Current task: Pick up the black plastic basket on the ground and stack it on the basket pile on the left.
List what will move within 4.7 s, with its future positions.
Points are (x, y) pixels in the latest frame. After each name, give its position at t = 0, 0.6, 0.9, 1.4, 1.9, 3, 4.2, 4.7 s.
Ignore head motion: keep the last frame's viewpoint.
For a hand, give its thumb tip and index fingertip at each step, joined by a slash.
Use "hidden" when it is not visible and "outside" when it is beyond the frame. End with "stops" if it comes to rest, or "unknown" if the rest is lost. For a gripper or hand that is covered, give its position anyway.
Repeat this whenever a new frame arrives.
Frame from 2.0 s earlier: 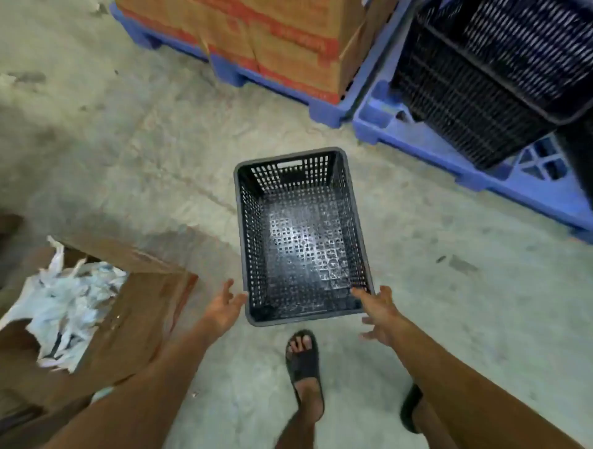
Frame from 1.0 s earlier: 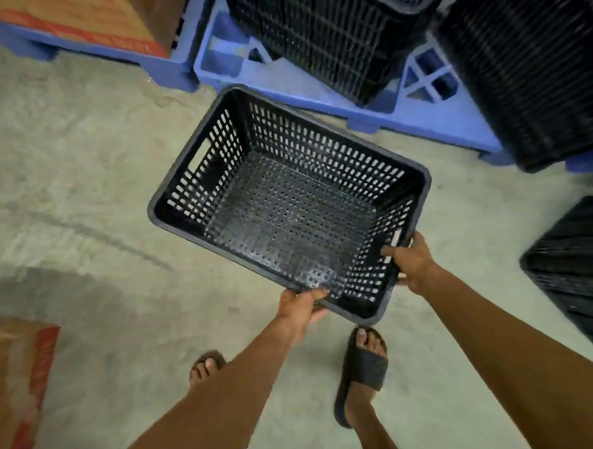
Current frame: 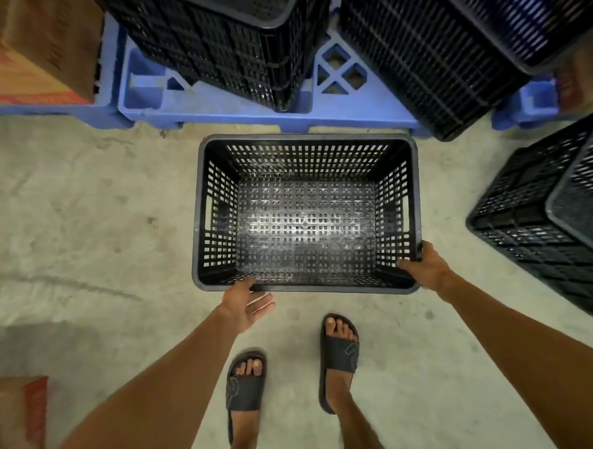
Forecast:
black plastic basket: (307, 215) (314, 251) stops
black plastic basket: hidden outside outside outside outside (582, 250) (303, 189) (306, 184)
left hand: (254, 282)/(259, 282) (391, 331)/(393, 322) outside outside outside outside (259, 343)/(250, 296) (227, 325)/(248, 300)
right hand: (398, 262)/(413, 250) (540, 372)/(563, 345) outside outside outside outside (403, 344)/(369, 302) (414, 320)/(366, 301)

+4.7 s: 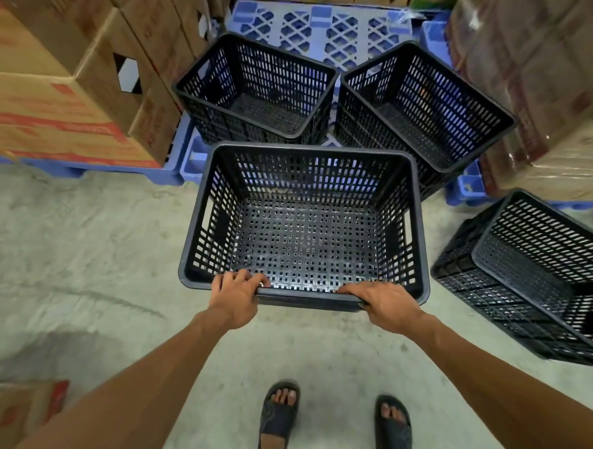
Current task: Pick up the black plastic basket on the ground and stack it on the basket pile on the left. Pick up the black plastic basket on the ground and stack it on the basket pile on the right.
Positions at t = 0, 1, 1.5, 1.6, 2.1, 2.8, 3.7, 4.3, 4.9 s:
black plastic basket: (306, 227) (275, 215) stops
black plastic basket: (524, 273) (524, 273) (524, 275) (528, 278) outside (471, 192) (314, 178) (301, 179) (282, 181)
left hand: (255, 295)/(268, 283) (517, 265)/(514, 254) (478, 257)/(471, 243) (485, 252)/(479, 240) (576, 226)/(568, 203) (333, 150)/(320, 117) (232, 263)/(227, 251) (210, 258)/(213, 248) (466, 52)/(460, 64)
right hand: (364, 299)/(337, 286) outside outside outside outside outside (422, 278)/(390, 260) (396, 274)/(369, 250) outside

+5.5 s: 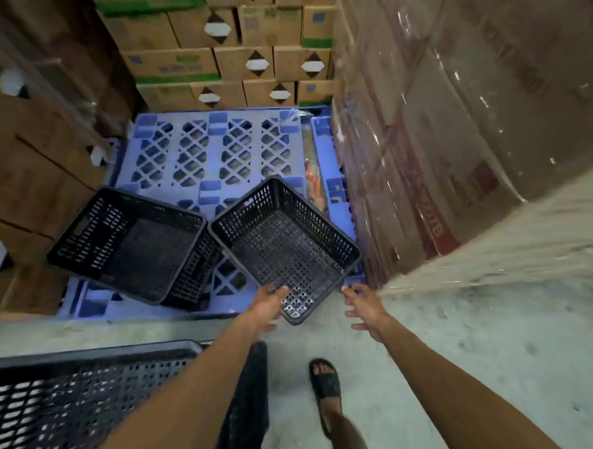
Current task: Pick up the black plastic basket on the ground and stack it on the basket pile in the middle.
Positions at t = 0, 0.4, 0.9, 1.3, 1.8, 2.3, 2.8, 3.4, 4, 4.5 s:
black plastic basket: (283, 250) (287, 246) (293, 242) (280, 217) (122, 283) outside outside outside outside outside
left hand: (288, 285)/(273, 284) (278, 286)/(263, 286) (268, 286)/(259, 268) (243, 277)/(231, 264) outside unknown
right hand: (342, 286)/(345, 290) (327, 273)/(342, 272) (339, 277)/(350, 269) (358, 259)/(368, 249) outside outside outside/(7, 426) unknown

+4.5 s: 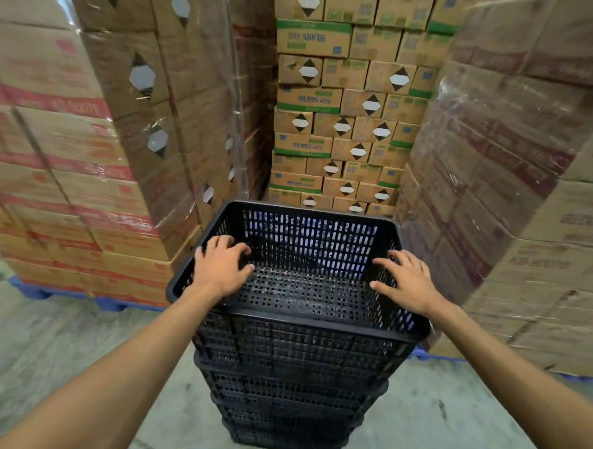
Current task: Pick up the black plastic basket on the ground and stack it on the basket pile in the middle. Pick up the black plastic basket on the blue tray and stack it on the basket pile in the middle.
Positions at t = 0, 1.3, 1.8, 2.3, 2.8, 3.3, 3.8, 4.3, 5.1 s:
black plastic basket: (301, 282) (317, 286) (311, 283) (306, 284) (315, 288) stops
left hand: (255, 265)/(249, 252) (192, 287)/(208, 272) (196, 289)/(212, 272) (200, 288)/(212, 270) (187, 254)/(185, 241) (141, 213)/(143, 210) (155, 195)/(159, 197) (193, 214)/(196, 218) (222, 260)/(219, 257)
right hand: (370, 282)/(375, 260) (393, 280)/(379, 273) (389, 286)/(373, 274) (383, 289)/(377, 268) (285, 243)/(288, 231) (172, 184)/(183, 175) (176, 178)/(192, 176) (218, 208)/(231, 217) (270, 285)/(274, 299)

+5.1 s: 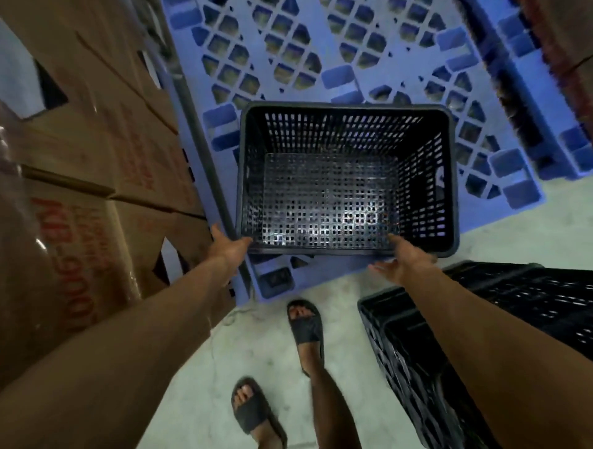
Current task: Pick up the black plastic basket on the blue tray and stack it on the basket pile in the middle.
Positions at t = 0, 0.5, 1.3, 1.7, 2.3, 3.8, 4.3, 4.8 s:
left hand: (246, 237)/(225, 225) (253, 245)/(253, 232) unknown
right hand: (391, 234)/(403, 249) (390, 244)/(389, 237) unknown

